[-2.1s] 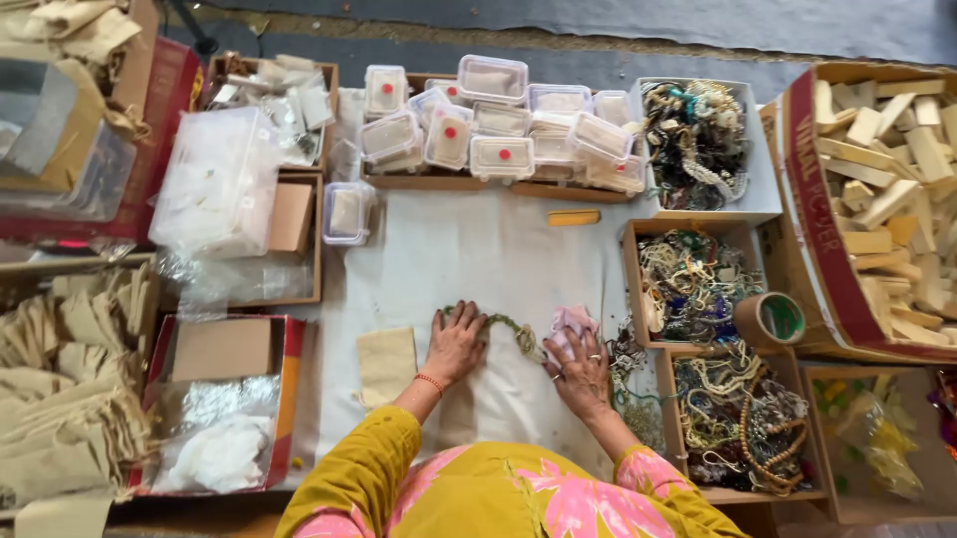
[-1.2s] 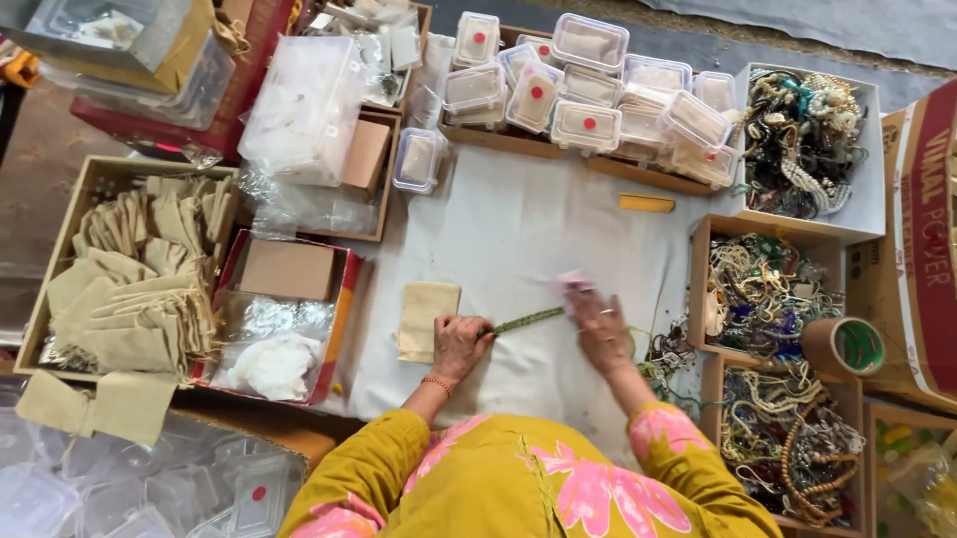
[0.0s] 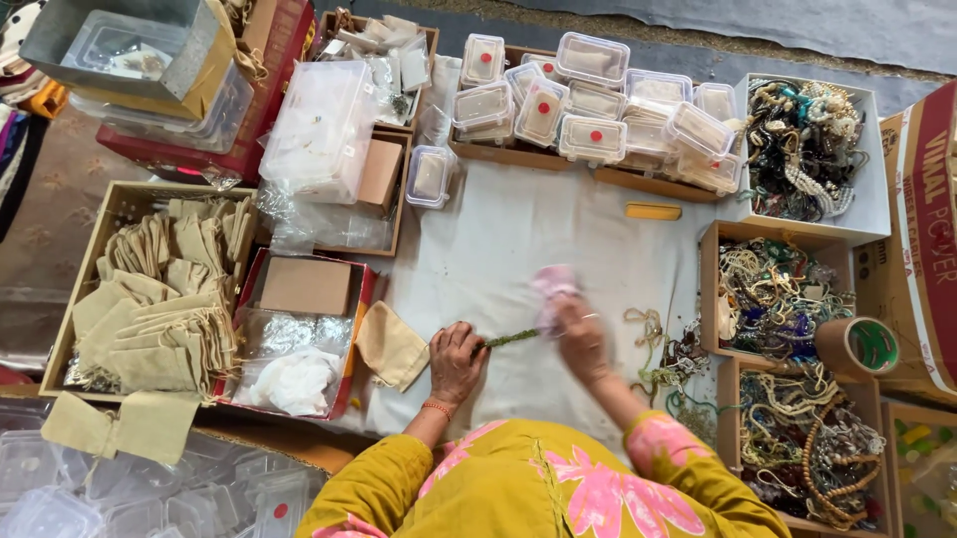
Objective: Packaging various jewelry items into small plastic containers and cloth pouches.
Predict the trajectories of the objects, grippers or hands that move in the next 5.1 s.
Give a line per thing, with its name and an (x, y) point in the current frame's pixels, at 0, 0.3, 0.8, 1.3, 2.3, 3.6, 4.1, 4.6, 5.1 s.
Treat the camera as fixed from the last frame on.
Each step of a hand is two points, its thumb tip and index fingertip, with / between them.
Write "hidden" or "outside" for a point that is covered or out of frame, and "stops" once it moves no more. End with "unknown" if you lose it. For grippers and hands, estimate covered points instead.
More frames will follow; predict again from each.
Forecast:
green bead necklace: (513, 338) (504, 334) (562, 285) (535, 243) (519, 265) (520, 285) (507, 296) (532, 287) (510, 297)
pink wiping cloth: (555, 290) (533, 301) (618, 275) (617, 274) (472, 283) (587, 241) (540, 259) (475, 288) (554, 258)
left hand: (485, 350)/(480, 342) (481, 345)/(476, 336) (548, 253)/(540, 256) (515, 320)/(511, 290) (476, 327)/(472, 314) stops
right hand: (561, 316)/(558, 303) (564, 340)/(532, 313) (621, 311)/(616, 287) (618, 310)/(615, 287) (497, 326)/(475, 301) (584, 269)/(578, 248) (566, 299)/(544, 273) (510, 331)/(484, 307) (550, 289)/(546, 281)

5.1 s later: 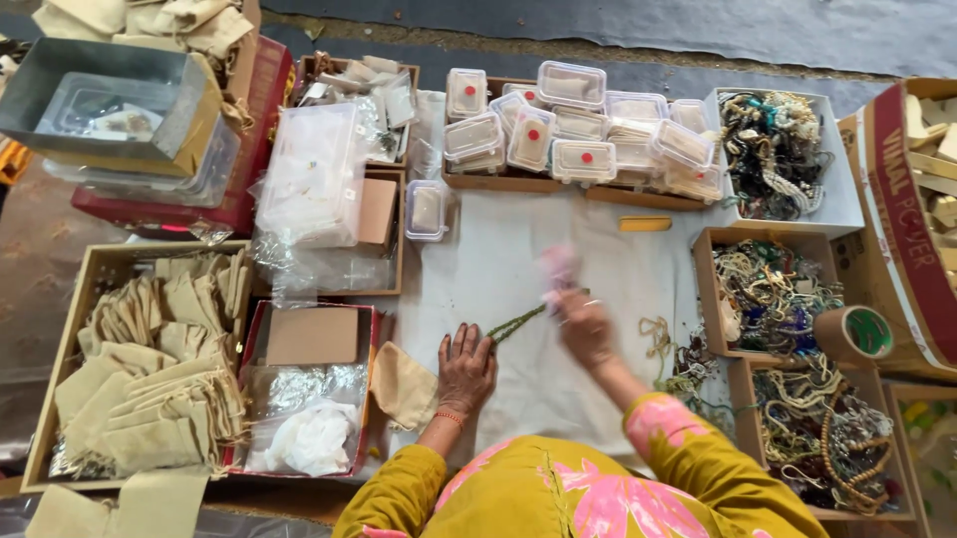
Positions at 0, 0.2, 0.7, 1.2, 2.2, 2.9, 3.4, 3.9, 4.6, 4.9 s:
green bead necklace: (523, 318) (554, 305) (537, 314) (522, 323) (523, 324) (535, 316) (566, 296) (530, 305) stops
pink wiping cloth: (559, 275) (510, 311) (608, 272) (554, 288) (561, 281) (600, 280) (497, 283) (596, 277) (565, 275) (571, 262)
left hand: (492, 354)/(488, 338) (492, 356)/(486, 339) (491, 355)/(486, 338) (493, 356)/(490, 337) (495, 353)/(492, 335) (493, 340)/(487, 329) (488, 316)/(481, 302) (488, 315)/(479, 313) stops
right hand: (560, 306)/(554, 298) (503, 357)/(492, 334) (614, 299)/(608, 278) (582, 331)/(552, 304) (563, 313)/(552, 300) (609, 296)/(618, 283) (520, 312)/(510, 291) (620, 300)/(608, 273) (600, 308)/(576, 280) (580, 294)/(569, 270)

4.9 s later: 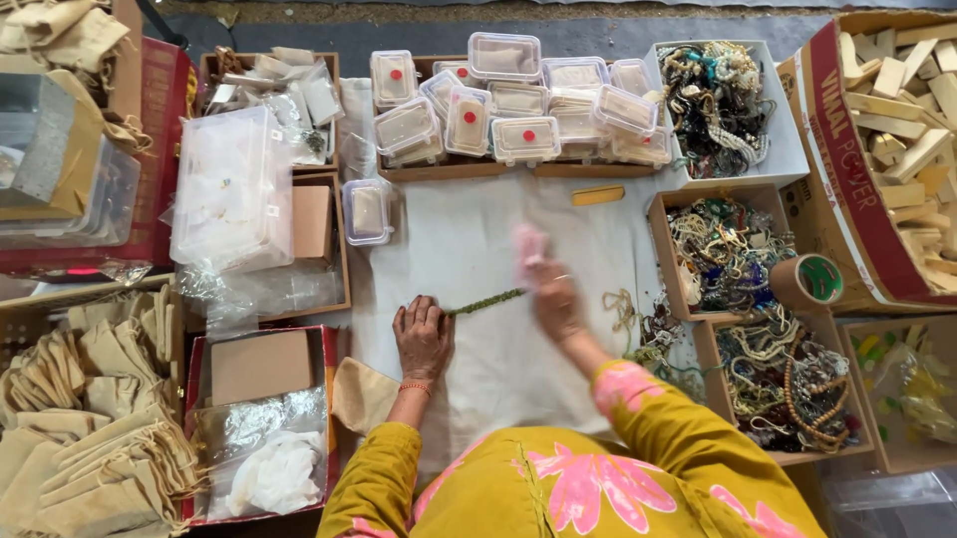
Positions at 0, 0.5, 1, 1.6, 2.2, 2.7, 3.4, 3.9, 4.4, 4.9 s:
green bead necklace: (487, 302) (477, 303) (510, 289) (501, 293) (512, 342) (481, 365) (512, 358) (499, 374) (494, 378) (417, 292)
pink wiping cloth: (531, 253) (522, 284) (445, 313) (603, 262) (601, 277) (601, 277) (601, 277) (601, 277) (594, 279) (577, 303)
tan bead necklace: (618, 309) (618, 309) (618, 309) (618, 309) (618, 309) (618, 309) (618, 309) (618, 309) (610, 315) (602, 321)
left hand: (448, 317)/(439, 314) (445, 317)/(436, 314) (446, 321)/(435, 309) (447, 320)/(441, 316) (477, 335)/(484, 335) (479, 342)/(497, 347) (466, 336)/(481, 332) (496, 352)/(493, 339) (481, 382)/(486, 375) (444, 320)/(440, 305)
right hand: (543, 283)/(529, 261) (566, 297)/(538, 271) (485, 327)/(460, 310) (610, 306)/(611, 276) (530, 356)/(533, 353) (514, 365)/(504, 349) (516, 334)/(488, 339) (521, 341)/(514, 338) (573, 307)/(566, 298) (619, 316)/(615, 292)

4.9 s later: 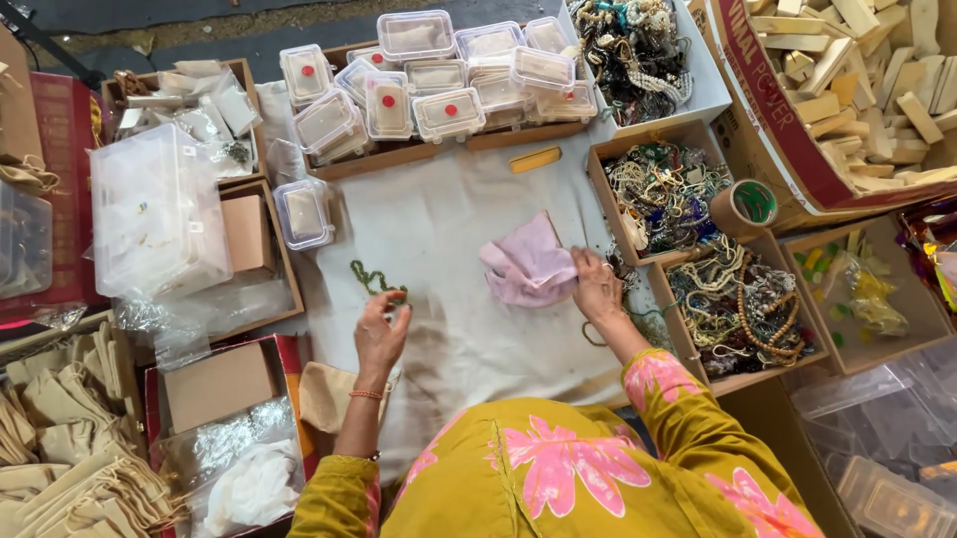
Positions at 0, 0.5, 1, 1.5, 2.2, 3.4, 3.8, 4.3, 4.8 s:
pink wiping cloth: (528, 265) (502, 280) (502, 280) (497, 263) (432, 311) (500, 217) (429, 295) (484, 234) (482, 259)
tan bead necklace: (567, 286) (559, 290) (479, 284) (436, 272) (450, 276) (461, 292) (479, 271) (457, 298) (452, 303)
left hand: (406, 306)/(400, 292) (438, 331)/(434, 310) (423, 305)/(416, 288) (431, 331)/(425, 316) (467, 371)/(465, 351) (433, 346)/(429, 331) stops
right hand: (580, 274)/(572, 252) (551, 284)/(551, 274) (510, 276)/(504, 267) (488, 306)/(471, 274) (471, 335)/(438, 325) (524, 258)/(501, 234) (461, 335)/(437, 322) (509, 261)/(492, 251) (511, 278)/(492, 270)

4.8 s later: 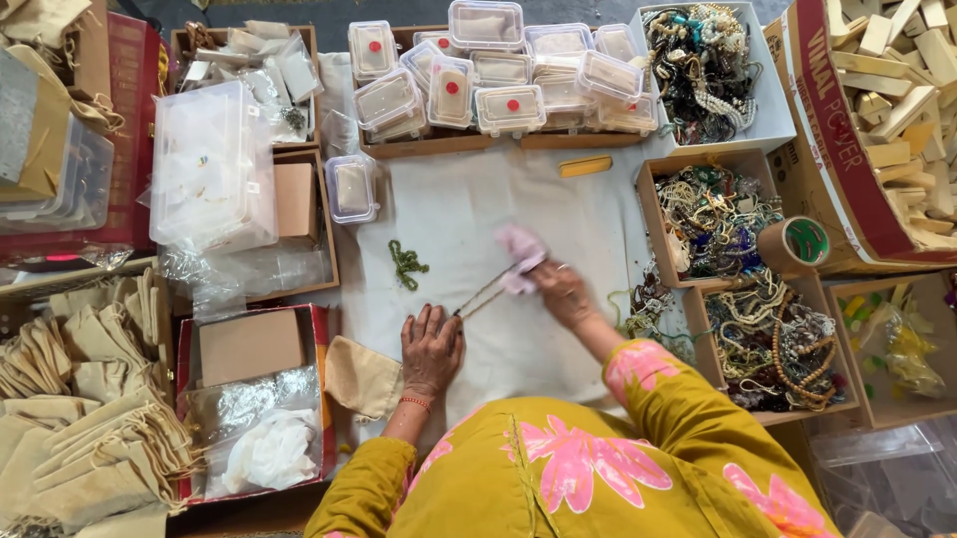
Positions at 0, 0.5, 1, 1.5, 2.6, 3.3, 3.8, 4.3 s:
pink wiping cloth: (520, 256) (451, 291) (513, 247) (545, 235) (493, 278) (513, 269) (547, 251) (469, 292)
tan bead necklace: (484, 294) (512, 276) (481, 297) (497, 286) (533, 268) (482, 297) (488, 294) (516, 280)
right hand: (545, 279)/(527, 268) (495, 324)/(470, 315) (525, 279)/(519, 278) (566, 267)/(553, 253) (483, 314)/(479, 302) (517, 279)/(513, 264) (548, 275)/(536, 264) (492, 321)/(465, 306)

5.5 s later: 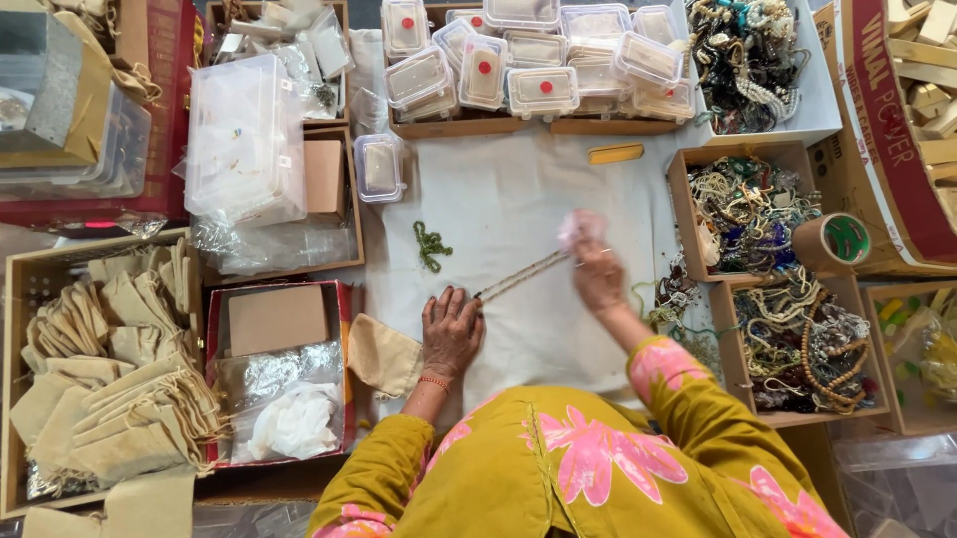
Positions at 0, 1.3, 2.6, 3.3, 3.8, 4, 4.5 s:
pink wiping cloth: (580, 232) (554, 245) (483, 281) (604, 260) (586, 275) stops
tan bead necklace: (522, 275) (508, 278) (540, 266) (518, 281) (542, 333) (517, 312) (505, 328)
left hand: (479, 319)/(477, 301) (478, 318)/(475, 301) (476, 317)/(471, 303) (479, 315)/(471, 308) (528, 307)/(530, 306) (493, 299)/(494, 301) (495, 309)/(508, 312)
right hand: (585, 254)/(575, 232) (578, 278)/(554, 258) (518, 317)/(486, 300) (613, 291)/(605, 266) (535, 330)/(535, 328) (538, 326)/(536, 326) (527, 308)/(511, 311)

